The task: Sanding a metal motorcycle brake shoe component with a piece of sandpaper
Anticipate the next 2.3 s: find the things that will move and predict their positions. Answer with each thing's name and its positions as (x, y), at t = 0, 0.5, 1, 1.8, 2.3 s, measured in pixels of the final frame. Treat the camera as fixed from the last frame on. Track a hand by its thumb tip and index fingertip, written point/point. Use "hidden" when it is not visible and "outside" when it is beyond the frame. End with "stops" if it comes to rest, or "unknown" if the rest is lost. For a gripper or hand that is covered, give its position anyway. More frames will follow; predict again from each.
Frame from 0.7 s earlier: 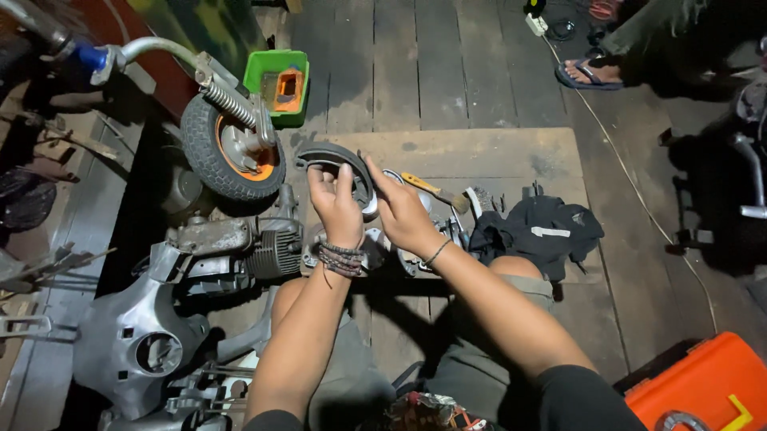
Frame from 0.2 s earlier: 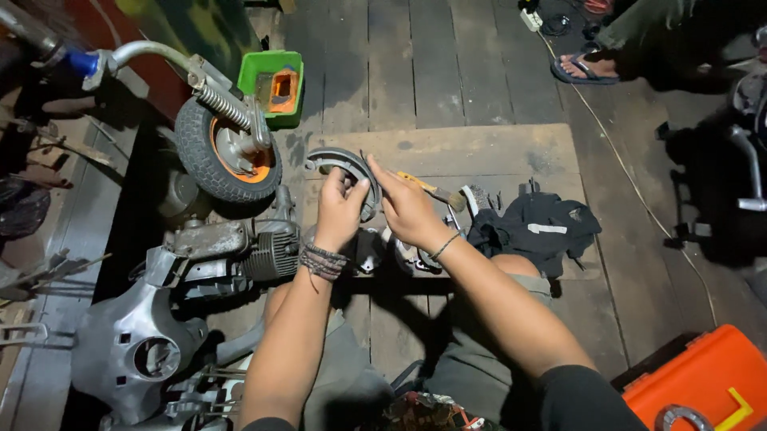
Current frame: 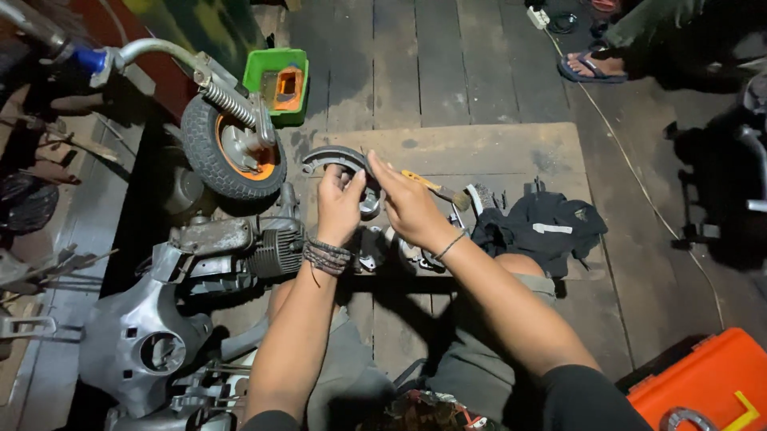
curved metal brake shoe: (349, 158) (349, 154) (352, 157) (342, 158) (327, 159)
dark piece of sandpaper: (369, 162) (371, 165) (367, 159) (363, 163) (350, 167)
left hand: (362, 173)/(357, 162) (361, 171)/(356, 162) (364, 172)/(357, 161) (356, 171)/(354, 167) (342, 176)/(338, 168)
right hand: (390, 195)/(365, 157) (393, 195)/(368, 153) (391, 192)/(368, 155) (390, 198)/(361, 157) (378, 203)/(351, 165)

